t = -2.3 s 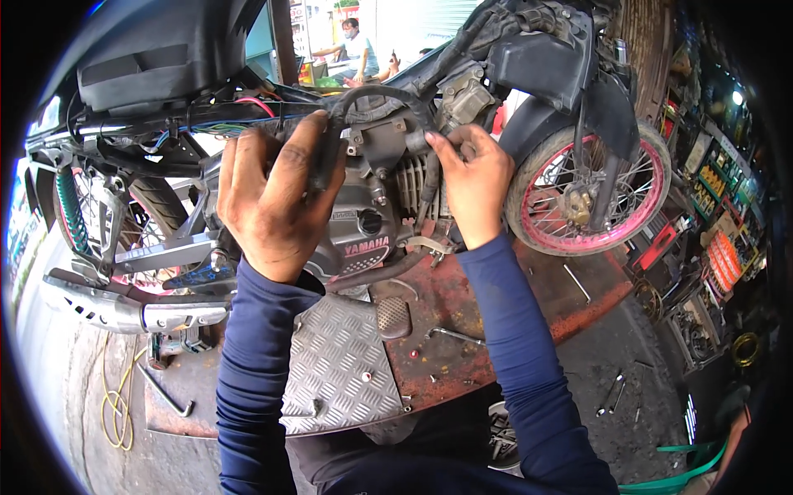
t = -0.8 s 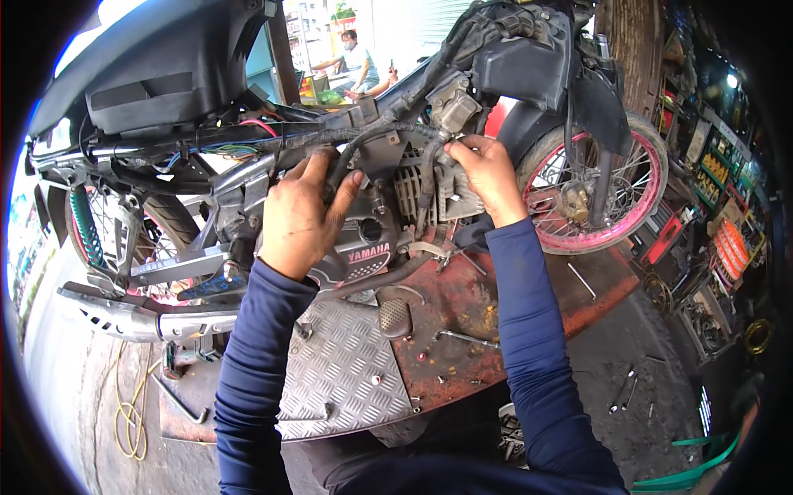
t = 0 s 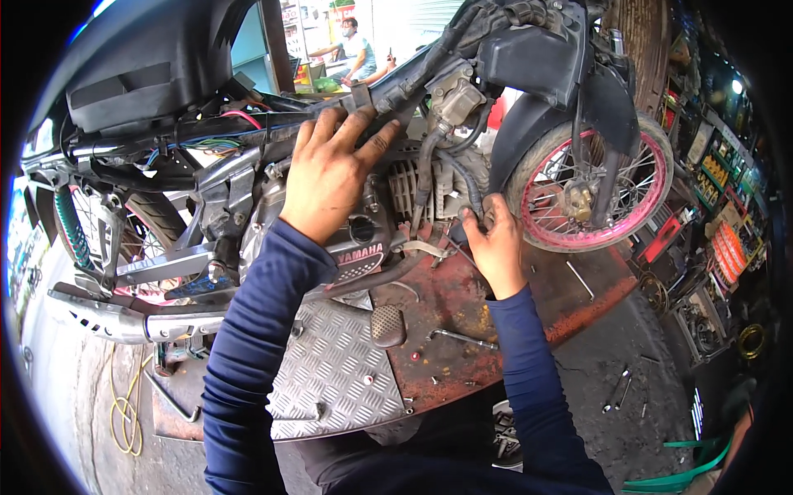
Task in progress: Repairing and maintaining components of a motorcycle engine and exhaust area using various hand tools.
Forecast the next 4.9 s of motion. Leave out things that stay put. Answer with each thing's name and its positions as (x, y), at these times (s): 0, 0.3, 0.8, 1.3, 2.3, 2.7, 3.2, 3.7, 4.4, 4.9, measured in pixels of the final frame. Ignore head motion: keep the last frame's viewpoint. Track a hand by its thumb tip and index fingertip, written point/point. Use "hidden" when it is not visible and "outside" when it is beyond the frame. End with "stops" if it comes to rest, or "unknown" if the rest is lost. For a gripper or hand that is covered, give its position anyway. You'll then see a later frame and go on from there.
black ignition coil with cable: (369, 151) (378, 157) (372, 146) (378, 148) (379, 146) (373, 146) (370, 145) (375, 144) (385, 147) (389, 142)
left hand: (359, 158)/(395, 120) (368, 165)/(397, 126) (367, 161)/(374, 111) (369, 163)/(371, 114) (372, 161)/(370, 119) (368, 161)/(369, 119) (367, 163)/(367, 119) (374, 167)/(371, 122) (382, 163)/(377, 133) (379, 165)/(372, 131)
right hand: (469, 211)/(483, 211) (470, 203)/(482, 201) (466, 202)/(475, 212) (470, 201)/(478, 210) (478, 123)/(479, 127) (475, 117)/(480, 116) (475, 109)/(473, 112) (509, 146)/(511, 114) (428, 122)/(409, 111) (413, 132)/(399, 121)

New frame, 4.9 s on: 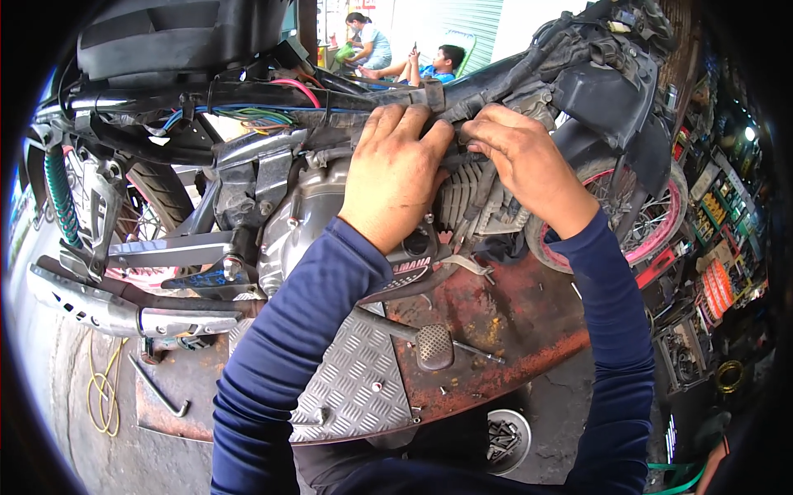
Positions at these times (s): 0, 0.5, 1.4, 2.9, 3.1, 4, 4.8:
black ignition coil with cable: (454, 151) (450, 151) (435, 150) (438, 154) (436, 140) (432, 145) (412, 156)
left hand: (437, 172)/(441, 136) (433, 166)/(439, 129) (385, 165)/(395, 145) (404, 155)/(406, 141) (403, 158)/(400, 134) (404, 153)/(403, 141) (390, 164)/(401, 134)
right hand: (479, 145)/(468, 131) (481, 147)/(472, 129) (476, 146)/(473, 139) (473, 397)/(475, 394) (487, 385)/(490, 378) (480, 202)/(480, 189) (421, 153)/(415, 135)

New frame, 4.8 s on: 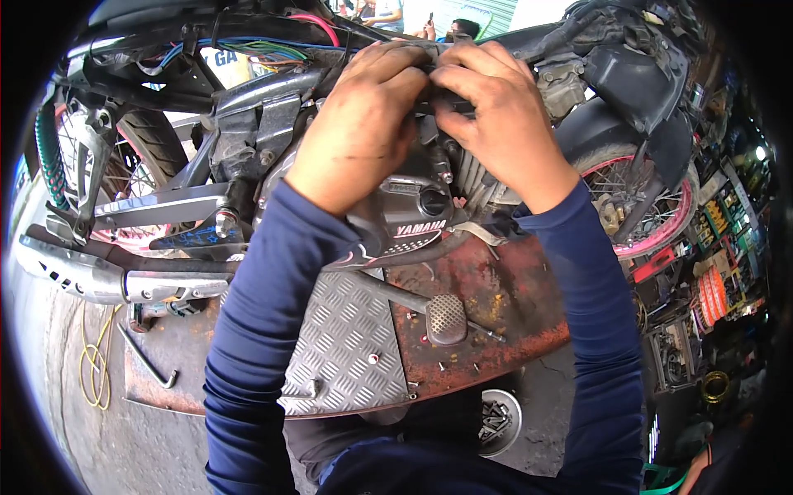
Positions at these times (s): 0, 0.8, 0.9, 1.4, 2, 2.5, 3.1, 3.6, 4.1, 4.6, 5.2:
black ignition coil with cable: (434, 109) (441, 110) (449, 106) (450, 112) (476, 102) (476, 102) (476, 102) (476, 102) (452, 92) (457, 99) hidden
T-handle socket wrench: (493, 252) (493, 252) (493, 252) (493, 252) (493, 252) (474, 232) (508, 357) (580, 348) (703, 194) (677, 122) (647, 105)
left hand: (408, 116)/(425, 84) (416, 120)/(412, 114) (420, 123)/(416, 116) (429, 121)/(425, 113) (318, 387)/(322, 366) (321, 400)/(321, 390) (456, 366)/(463, 355) (543, 331)/(550, 318) (449, 110)/(453, 53) (450, 119)/(449, 80) unknown
right hand: (443, 107)/(438, 87) (457, 116)/(450, 81) (467, 118)/(458, 81) (463, 123)/(456, 94) (543, 298)/(546, 291) (481, 242)/(486, 239) (501, 410)/(511, 404) (635, 370)/(620, 339) (734, 204)/(729, 181) (673, 133)/(665, 114) (659, 108)/(653, 74)

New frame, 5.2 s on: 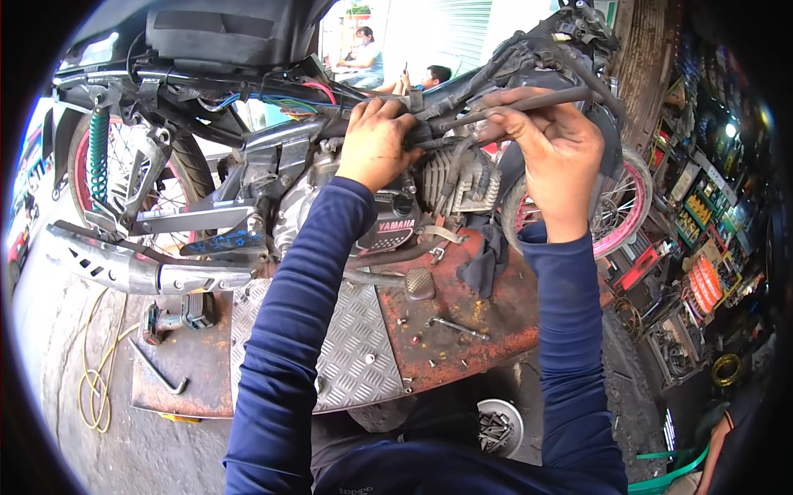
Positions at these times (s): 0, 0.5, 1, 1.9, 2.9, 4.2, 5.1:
black ignition coil with cable: hidden hidden (420, 132) (428, 130) (431, 130) (437, 135) hidden
T-handle socket wrench: (520, 105) (526, 111) (527, 112) (538, 102) (574, 153) (566, 137) (507, 126)
right hand: (505, 103)/(503, 85) (501, 106)/(505, 106) (504, 111)/(507, 93) (520, 95)/(528, 88) (570, 138)/(570, 140) (585, 124)/(588, 120) (565, 118)/(560, 109)

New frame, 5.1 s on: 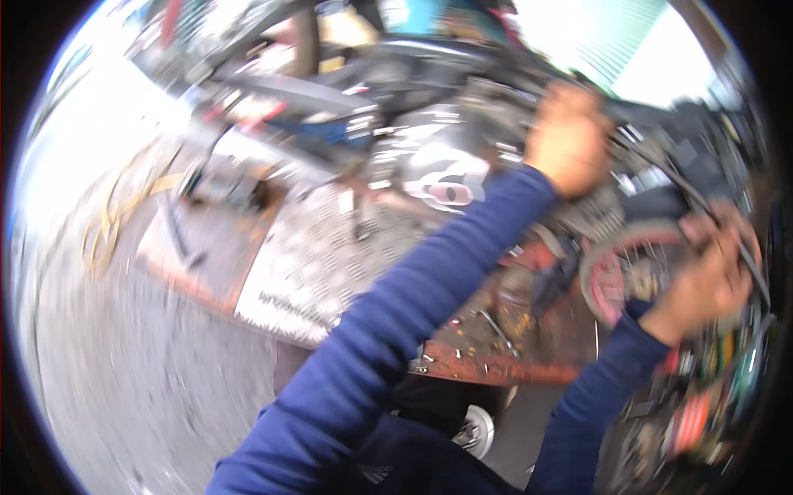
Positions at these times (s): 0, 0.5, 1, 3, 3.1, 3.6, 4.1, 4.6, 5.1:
T-handle socket wrench: (688, 192) hidden hidden (727, 183) (729, 185) (716, 150) (707, 129) (684, 128) (688, 92)
left hand: (600, 146)/(604, 120) (633, 151)/(624, 121) (406, 411)/(414, 400) (551, 128)/(562, 107) (551, 129)/(563, 109) (554, 113)/(560, 109) (554, 112)/(559, 109) (554, 114)/(557, 109) (545, 114)/(568, 105)

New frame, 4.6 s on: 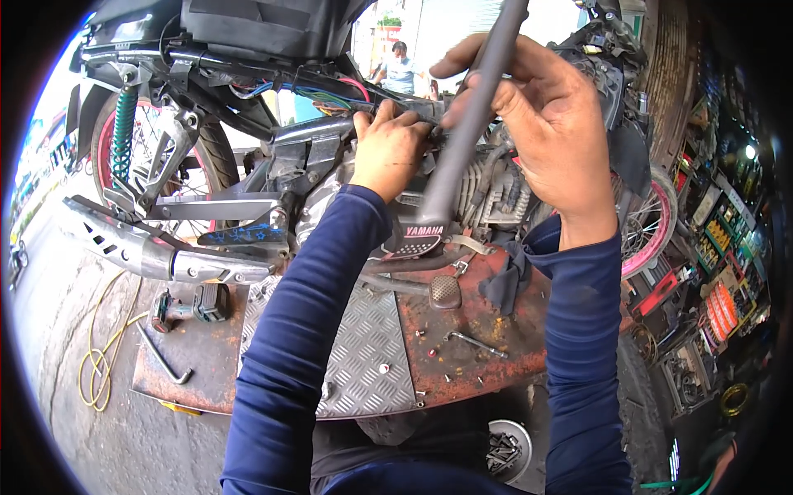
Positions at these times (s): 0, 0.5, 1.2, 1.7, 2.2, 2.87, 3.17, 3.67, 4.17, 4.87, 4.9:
T-handle socket wrench: (475, 93) (467, 62) (532, 61) (520, 47) (513, 76) (487, 77) (483, 70) (561, 155) (523, 55) (543, 94) (541, 93)
left hand: (421, 140)/(424, 135) (414, 145)/(429, 127) (413, 144)/(421, 135) (446, 111)/(462, 22) outside outside unknown
right hand: (470, 70)/(472, 56) (467, 73)/(456, 54) (530, 59)/(523, 36) (499, 78)/(489, 66) (692, 95)/outside (681, 144)/(642, 80) (695, 130)/(654, 54) (698, 40)/(682, 18) (662, 18)/(657, 17) (679, 66)/(656, 39) (680, 67)/(652, 39)

